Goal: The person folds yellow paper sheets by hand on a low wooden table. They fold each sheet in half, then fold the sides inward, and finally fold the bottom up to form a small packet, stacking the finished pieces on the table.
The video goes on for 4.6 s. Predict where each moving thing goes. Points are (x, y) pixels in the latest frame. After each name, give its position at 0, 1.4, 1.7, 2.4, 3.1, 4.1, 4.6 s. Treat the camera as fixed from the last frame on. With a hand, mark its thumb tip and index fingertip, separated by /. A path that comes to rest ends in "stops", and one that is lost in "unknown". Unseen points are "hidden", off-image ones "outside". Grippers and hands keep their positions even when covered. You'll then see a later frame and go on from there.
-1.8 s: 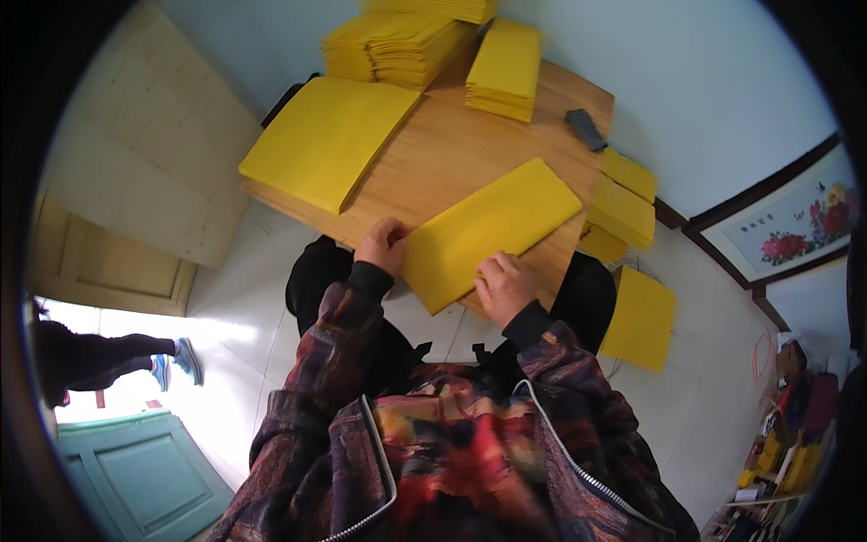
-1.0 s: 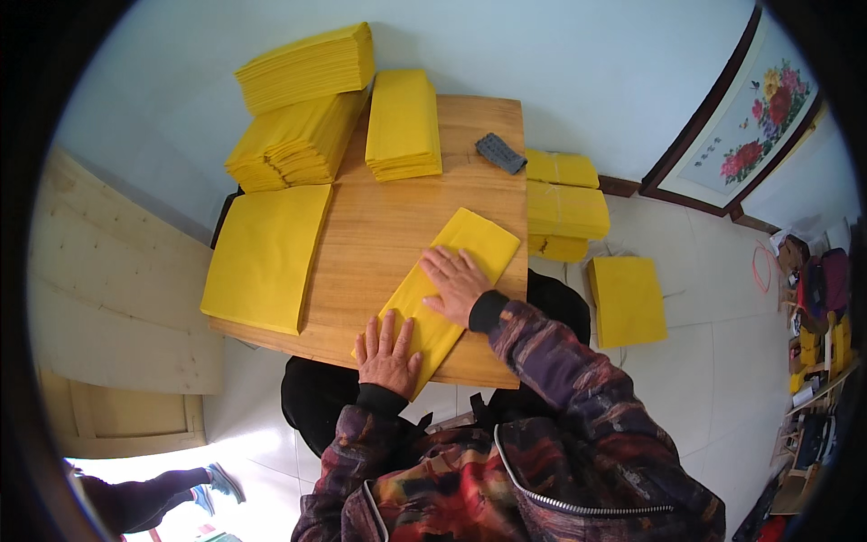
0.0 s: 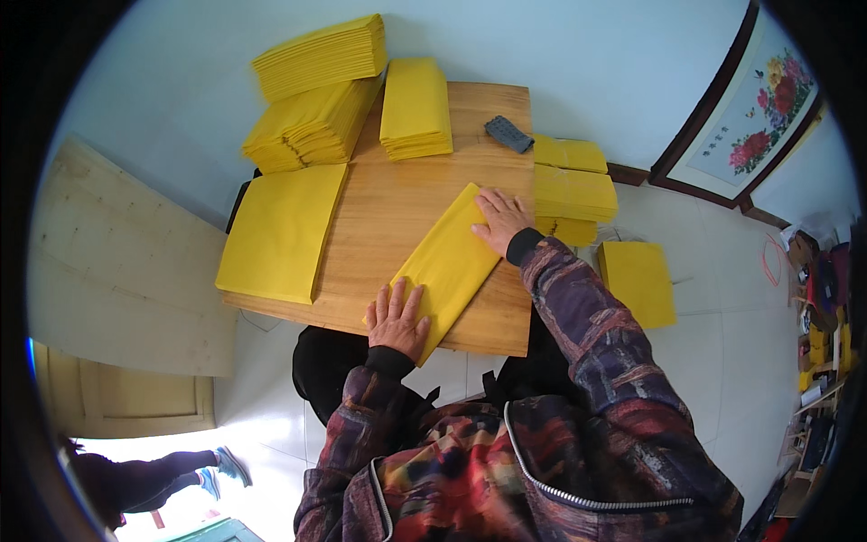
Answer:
folded yellow paper: (447, 268) (445, 271) (451, 269) (464, 287) (470, 284) (423, 270) (431, 273)
left hand: (425, 321)/(418, 287) (396, 322)/(399, 331) (404, 323)/(409, 329) (435, 360)/(447, 353) (439, 320)/(442, 311) (344, 289)/(349, 274) (390, 281)/(384, 273)
right hand: (474, 226)/(480, 198) (458, 235)/(453, 204) (472, 330)/(472, 319) (477, 337)/(481, 330) (491, 334)/(497, 323) (487, 220)/(464, 204) (498, 276)/(502, 265)

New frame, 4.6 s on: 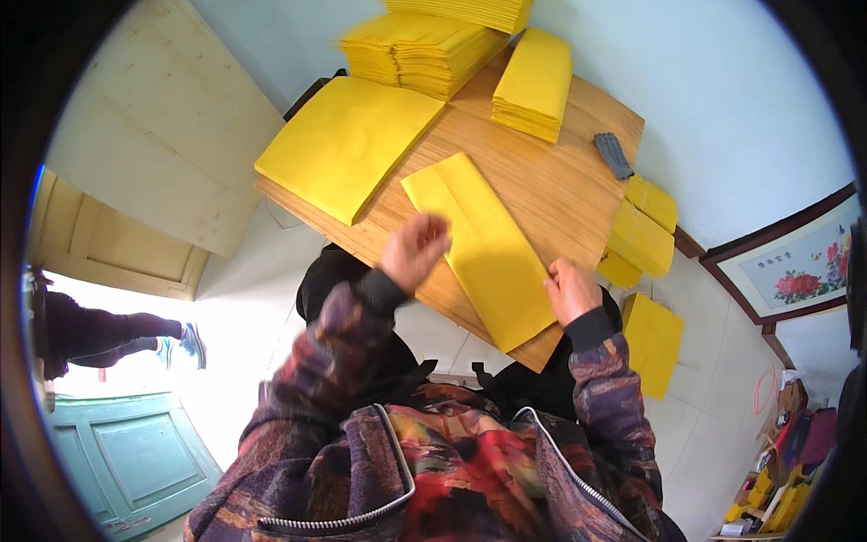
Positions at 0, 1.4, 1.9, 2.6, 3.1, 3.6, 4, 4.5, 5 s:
folded yellow paper: (484, 248) (454, 274) (503, 123) (538, 71) stops
left hand: (444, 239)/(441, 228) (430, 320)/(435, 299) (469, 170)/(469, 156) (521, 85)/(519, 84) (516, 83)/(508, 82) (513, 85)/(506, 79) (507, 85)/(509, 87) (498, 138)/(494, 128) (371, 333)/(372, 323)
right hand: (545, 282)/(554, 274) (479, 294)/(479, 284) (525, 158)/(529, 149) (555, 82)/(557, 81) (551, 80)/(555, 81) (553, 86)/(558, 89) (557, 95)/(562, 97) (580, 138)/(579, 134) (488, 255)/(488, 247)

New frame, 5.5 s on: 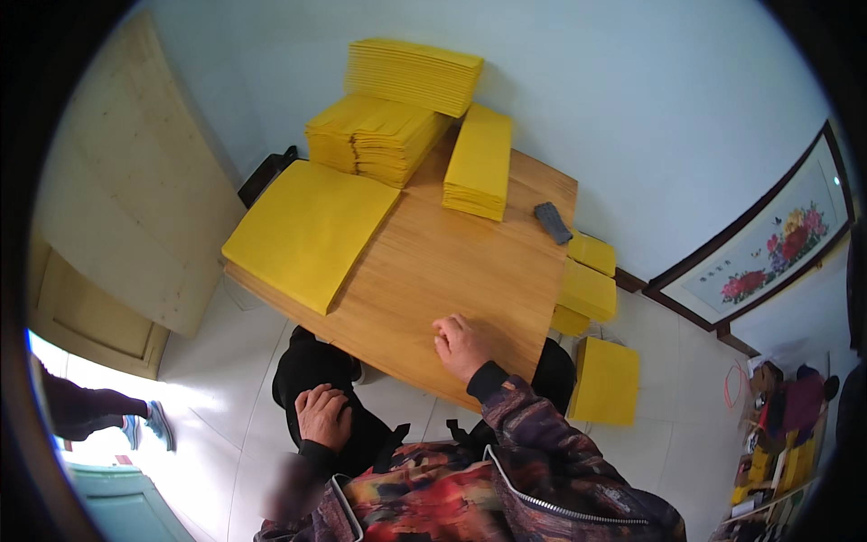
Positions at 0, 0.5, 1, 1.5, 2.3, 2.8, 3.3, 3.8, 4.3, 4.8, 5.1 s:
left hand: (348, 410)/(344, 402) (348, 410)/(345, 402) (353, 413)/(349, 404) (354, 408)/(351, 402) (355, 408)/(351, 402) (354, 411)/(349, 403) (350, 413)/(345, 405) (340, 412)/(335, 400) (301, 295)/(305, 285) (260, 311)/(257, 298) (267, 348)/(259, 331)
right hand: (437, 337)/(437, 328) (479, 297)/(480, 299) (551, 229)/(555, 226) (547, 234)/(557, 216) (435, 359)/(428, 342) (374, 286)/(349, 263) (355, 283)/(333, 268) (351, 275)/(343, 266) (347, 271)/(350, 268) (351, 273)/(348, 267) (441, 324)/(436, 318)

